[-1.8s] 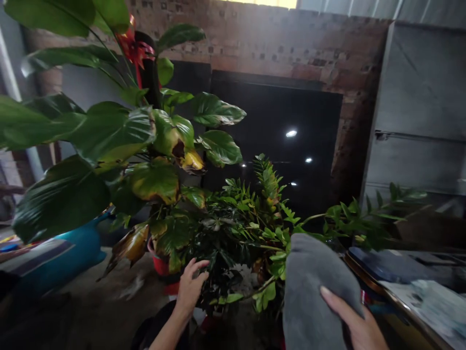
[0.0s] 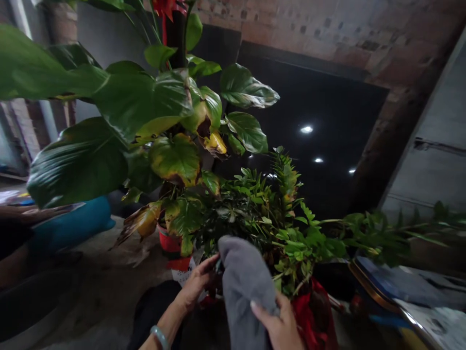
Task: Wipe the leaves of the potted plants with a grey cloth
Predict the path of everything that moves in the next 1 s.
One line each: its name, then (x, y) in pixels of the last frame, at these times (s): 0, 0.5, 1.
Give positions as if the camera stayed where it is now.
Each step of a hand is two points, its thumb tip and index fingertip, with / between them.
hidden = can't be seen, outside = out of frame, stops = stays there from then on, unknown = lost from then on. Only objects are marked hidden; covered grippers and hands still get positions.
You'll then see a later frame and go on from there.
grey cloth: (248, 292) outside outside
left hand: (217, 275)/(221, 257) outside outside
right hand: (255, 303)/(261, 289) (248, 332)/(248, 326) outside

